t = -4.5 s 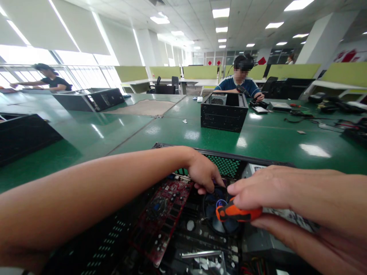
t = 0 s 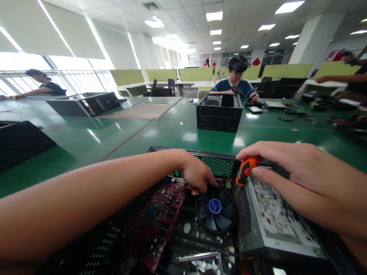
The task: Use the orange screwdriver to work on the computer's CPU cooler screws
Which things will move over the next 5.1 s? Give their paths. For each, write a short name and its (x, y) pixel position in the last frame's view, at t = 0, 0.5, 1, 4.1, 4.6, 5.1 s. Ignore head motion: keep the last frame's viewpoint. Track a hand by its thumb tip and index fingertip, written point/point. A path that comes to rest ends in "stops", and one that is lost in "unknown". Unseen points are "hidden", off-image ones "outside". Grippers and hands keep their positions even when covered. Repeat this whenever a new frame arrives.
orange and black screwdriver: (245, 170) (246, 170) (271, 152) hidden hidden (280, 217)
left hand: (196, 197)/(217, 203) (198, 197)/(217, 200) (200, 196)/(225, 196) (206, 204)/(223, 215) (203, 195)/(216, 206) (204, 196)/(218, 206)
right hand: (250, 162)/(231, 166) (248, 164)/(233, 169) (283, 143)/(246, 144) unknown

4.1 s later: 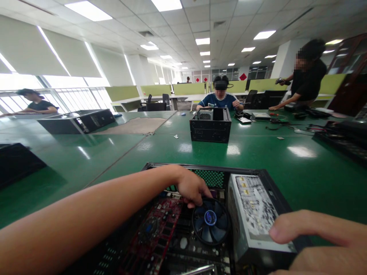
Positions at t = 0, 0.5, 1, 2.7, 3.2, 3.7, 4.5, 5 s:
orange and black screwdriver: hidden hidden (226, 208) (209, 206) (209, 207) (211, 207) (223, 187) (225, 187)

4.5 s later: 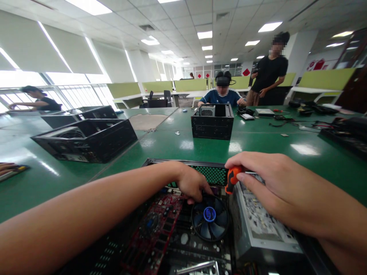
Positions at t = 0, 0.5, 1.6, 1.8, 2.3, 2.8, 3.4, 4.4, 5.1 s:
right hand: (239, 170)/(225, 179) (239, 170)/(230, 184) (240, 171)/(230, 184) (241, 172)/(230, 184) (242, 170)/(231, 183) (242, 169)/(230, 180) (239, 169)/(228, 182) (240, 172)/(232, 187) (229, 180)/(228, 185)

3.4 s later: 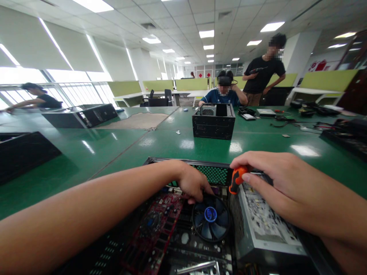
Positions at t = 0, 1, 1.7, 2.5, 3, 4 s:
orange and black screwdriver: (237, 179) (237, 180) (235, 181) (237, 183) (236, 188) (235, 201)
left hand: (193, 203)/(211, 213) (192, 204)/(211, 212) (194, 204)/(208, 215) (194, 206)/(197, 204) (195, 202)/(195, 201) (197, 198)/(196, 197)
right hand: (242, 169)/(231, 181) (243, 172)/(234, 186) (232, 179)/(231, 184) (231, 185)/(238, 191) (239, 177)/(220, 186) (231, 207)/(229, 202)

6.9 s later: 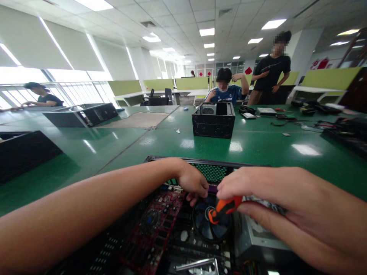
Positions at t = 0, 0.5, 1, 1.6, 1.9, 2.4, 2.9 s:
orange and black screwdriver: (222, 209) (239, 184) (237, 182) (237, 185) (240, 182) (235, 187) (226, 235)
right hand: (237, 199)/(215, 215) (246, 172)/(229, 180) (247, 175)/(231, 187) (243, 177)/(225, 186) (238, 177)/(233, 184) (238, 182)/(223, 187) (230, 219)/(201, 236)

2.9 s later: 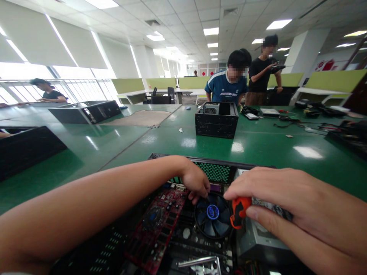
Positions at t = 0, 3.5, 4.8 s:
orange and black screwdriver: (239, 212) (234, 195) (245, 177)
left hand: (202, 204)/(200, 200) (210, 199)/(204, 197) (210, 203)/(205, 202)
right hand: (242, 200)/(218, 213) (247, 187)/(229, 199) (249, 169)/(238, 178)

